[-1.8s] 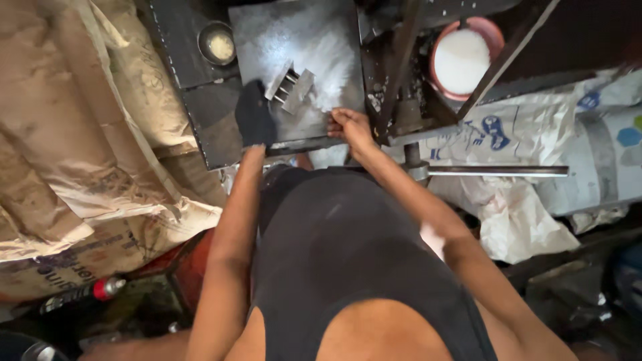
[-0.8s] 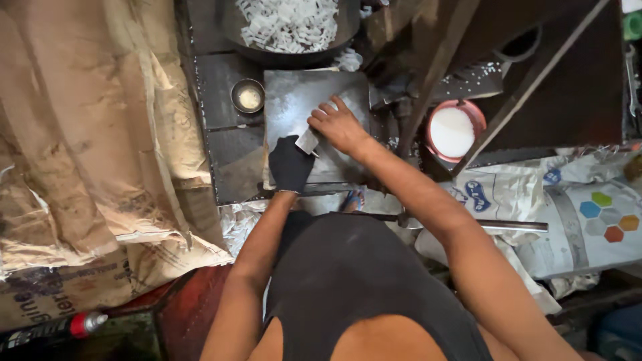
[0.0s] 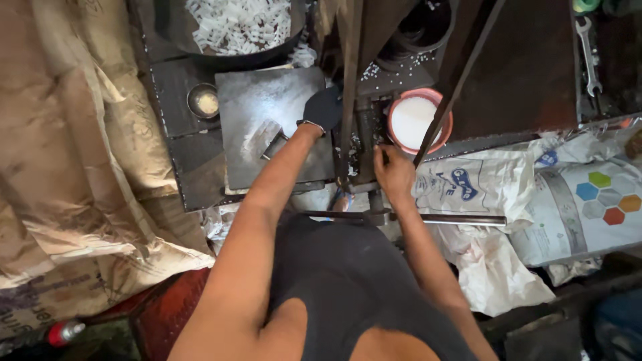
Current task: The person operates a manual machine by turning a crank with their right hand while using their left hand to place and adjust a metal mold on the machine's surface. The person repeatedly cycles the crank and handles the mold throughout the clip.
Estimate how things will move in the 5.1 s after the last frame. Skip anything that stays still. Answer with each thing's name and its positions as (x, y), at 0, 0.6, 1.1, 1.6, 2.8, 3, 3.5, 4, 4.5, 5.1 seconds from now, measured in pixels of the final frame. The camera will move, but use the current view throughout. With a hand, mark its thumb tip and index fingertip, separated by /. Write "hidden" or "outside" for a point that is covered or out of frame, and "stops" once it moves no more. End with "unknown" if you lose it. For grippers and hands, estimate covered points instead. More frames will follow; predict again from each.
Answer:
steel mold block with pins: (275, 144) (275, 144) (279, 134) (287, 119) hidden hidden hidden hidden hidden hidden
long steel crank bar: (391, 217) (391, 217) (391, 217) (391, 217) (391, 217) (391, 217) (395, 212) (382, 213) (389, 209) (391, 203)
flat steel mold plate: hidden (291, 140) (273, 126) (288, 117) hidden hidden hidden hidden hidden hidden
left hand: (342, 98)/(339, 86) (294, 159)/(284, 146) (269, 137)/(260, 124) (295, 138)/(279, 111) (354, 92)/(347, 74) (342, 94)/(343, 87) (287, 162)/(292, 162) (316, 214)/(318, 208) (308, 227)/(297, 221) (323, 227)/(306, 230)
right hand: (376, 146)/(380, 147) (316, 162)/(317, 149) (284, 140)/(297, 123) (373, 153)/(372, 151) (384, 142)/(386, 149) (386, 140)/(389, 148) (417, 211)/(424, 202) (391, 201)/(387, 199) (507, 178)/(485, 177) (506, 165)/(477, 172)

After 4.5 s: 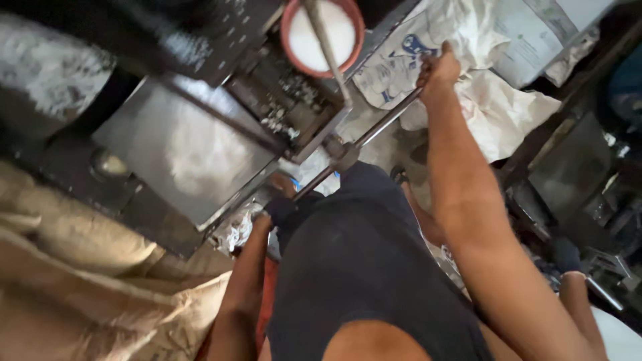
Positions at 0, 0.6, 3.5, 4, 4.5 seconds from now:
long steel crank bar: (347, 153) (340, 155) (362, 147) stops
left hand: (291, 212)/(280, 212) (300, 211)/(288, 221) (273, 106)/(282, 104) (265, 101)/(272, 100) (302, 153)/(284, 155)
right hand: (447, 40)/(423, 54) (435, 30)/(411, 57) unknown

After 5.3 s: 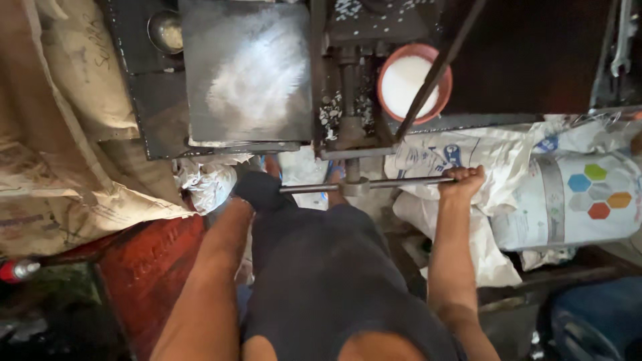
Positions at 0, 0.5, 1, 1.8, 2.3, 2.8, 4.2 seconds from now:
steel mold block with pins: hidden hidden hidden hidden (302, 62) (262, 96) (250, 97)
long steel crank bar: (355, 186) (350, 187) (361, 196) (376, 198) stops
left hand: (278, 197)/(270, 188) (289, 190)/(287, 182) (286, 156)/(289, 154) (323, 70)/(315, 52) (297, 75)/(286, 52) (259, 113)/(237, 85) (212, 116)/(220, 116)
right hand: (484, 165)/(473, 174) (471, 217)/(440, 229) (254, 185)/(265, 181) (378, 63)/(372, 63) (372, 61)/(373, 60) (369, 58)/(375, 47) (269, 135)/(287, 111)

